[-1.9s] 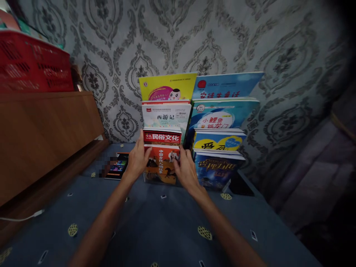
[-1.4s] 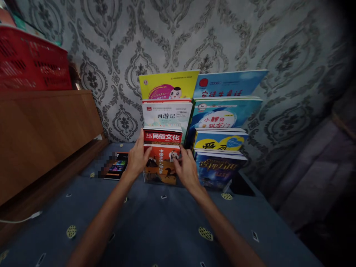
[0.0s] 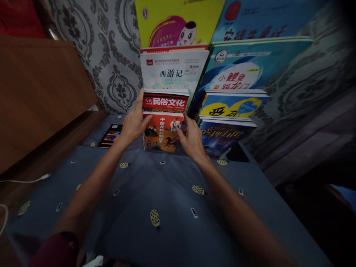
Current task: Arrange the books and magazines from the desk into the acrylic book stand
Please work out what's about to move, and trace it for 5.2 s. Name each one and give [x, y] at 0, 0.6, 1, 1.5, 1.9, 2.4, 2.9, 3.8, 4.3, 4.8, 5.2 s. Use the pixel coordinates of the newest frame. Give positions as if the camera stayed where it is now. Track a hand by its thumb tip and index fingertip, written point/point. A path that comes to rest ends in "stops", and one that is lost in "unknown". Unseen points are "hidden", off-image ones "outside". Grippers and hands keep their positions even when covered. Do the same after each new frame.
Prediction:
lion-cover animal book with orange trim: [111, 136] [111, 136] [111, 136] [111, 136] [111, 136] [113, 139] [113, 138] [120, 167] [161, 191] [166, 188] [166, 187]
right hand: [177, 126]/[179, 112] [178, 128]/[181, 114] [179, 130]/[178, 126] [180, 132]/[180, 130] [179, 135]/[179, 130] [175, 153]/[172, 147] [166, 175]/[161, 172] [166, 175]/[159, 173] [170, 172]/[166, 166] [152, 173]/[147, 165] [175, 170]/[172, 160]

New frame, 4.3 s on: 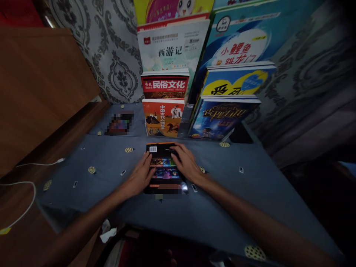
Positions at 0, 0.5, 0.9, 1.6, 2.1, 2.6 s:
lion-cover animal book with orange trim: [164, 168] [169, 167] [168, 165] [170, 167] stops
left hand: [153, 167]/[152, 154] [151, 157]/[153, 149] [151, 155]/[154, 148] [175, 151]/[180, 146] [178, 172]/[187, 169] [179, 196]/[192, 194]
right hand: [173, 154]/[169, 150] [155, 156]/[151, 149] [177, 153]/[175, 144] [186, 150]/[177, 140] [184, 150]/[178, 141] [183, 150]/[177, 142]

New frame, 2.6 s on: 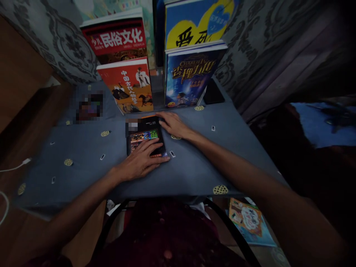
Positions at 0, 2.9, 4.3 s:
lion-cover animal book with orange trim: [145, 139] [144, 141] [139, 146]
left hand: [158, 164]/[170, 160] [131, 135]/[127, 125] [121, 140]/[127, 133]
right hand: [159, 122]/[153, 115] [160, 147]/[153, 141] [133, 141]/[121, 138]

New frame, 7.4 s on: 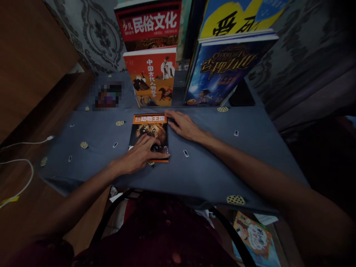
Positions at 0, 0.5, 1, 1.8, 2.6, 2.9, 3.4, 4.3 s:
left hand: [147, 153]/[170, 157] [147, 153]/[163, 151] [132, 142]/[140, 135] [134, 128]/[138, 121] [149, 121]/[156, 118] [159, 120]/[166, 116] stops
right hand: [169, 123]/[161, 112] [168, 123]/[161, 117] [132, 183]/[123, 165] [162, 156]/[154, 141] [162, 145]/[157, 131] [162, 146]/[157, 131] [164, 145]/[158, 130] [166, 128]/[161, 119]

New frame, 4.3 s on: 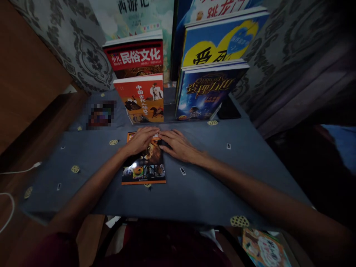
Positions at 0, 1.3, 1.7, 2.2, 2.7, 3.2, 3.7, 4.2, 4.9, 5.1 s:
lion-cover animal book with orange trim: [144, 156] [143, 157] [142, 158] [142, 160] [141, 159] [144, 158] [144, 160] [138, 146] [141, 148] [138, 155]
left hand: [153, 137]/[161, 132] [150, 163]/[163, 159] [149, 188]/[165, 180] [135, 202]/[151, 186] [118, 200]/[133, 187] [128, 152]/[127, 144] [124, 153]/[128, 149] [116, 145]/[123, 141] [119, 147]/[126, 139] [124, 139]/[132, 135]
right hand: [160, 146]/[155, 137] [167, 187]/[157, 181] [170, 186]/[157, 181] [170, 191]/[159, 183] [162, 205]/[151, 189] [164, 166]/[158, 156] [161, 154]/[161, 148] [164, 147]/[159, 142] [162, 156]/[160, 159] [150, 164]/[149, 166]

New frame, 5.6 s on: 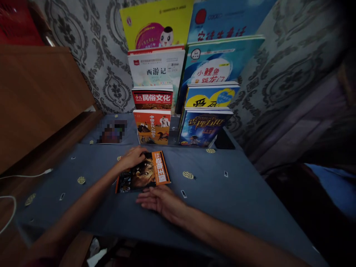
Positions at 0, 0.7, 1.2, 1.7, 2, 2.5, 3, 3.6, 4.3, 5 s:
left hand: [144, 155]/[149, 153] [155, 158]/[162, 154] [154, 159]/[162, 155] [159, 175]/[170, 174] [158, 183]/[172, 182] [164, 194]/[170, 183] [141, 200]/[148, 187] [117, 206]/[127, 189] [118, 203]/[127, 190] [121, 188]/[129, 182]
right hand: [144, 185]/[147, 189] [171, 167]/[161, 161] [169, 157]/[161, 150] [163, 159]/[161, 152] [160, 164]/[161, 152] [162, 174]/[160, 155] [161, 175]/[159, 156] [144, 186]/[135, 175] [120, 172]/[114, 167] [158, 169]/[154, 156]

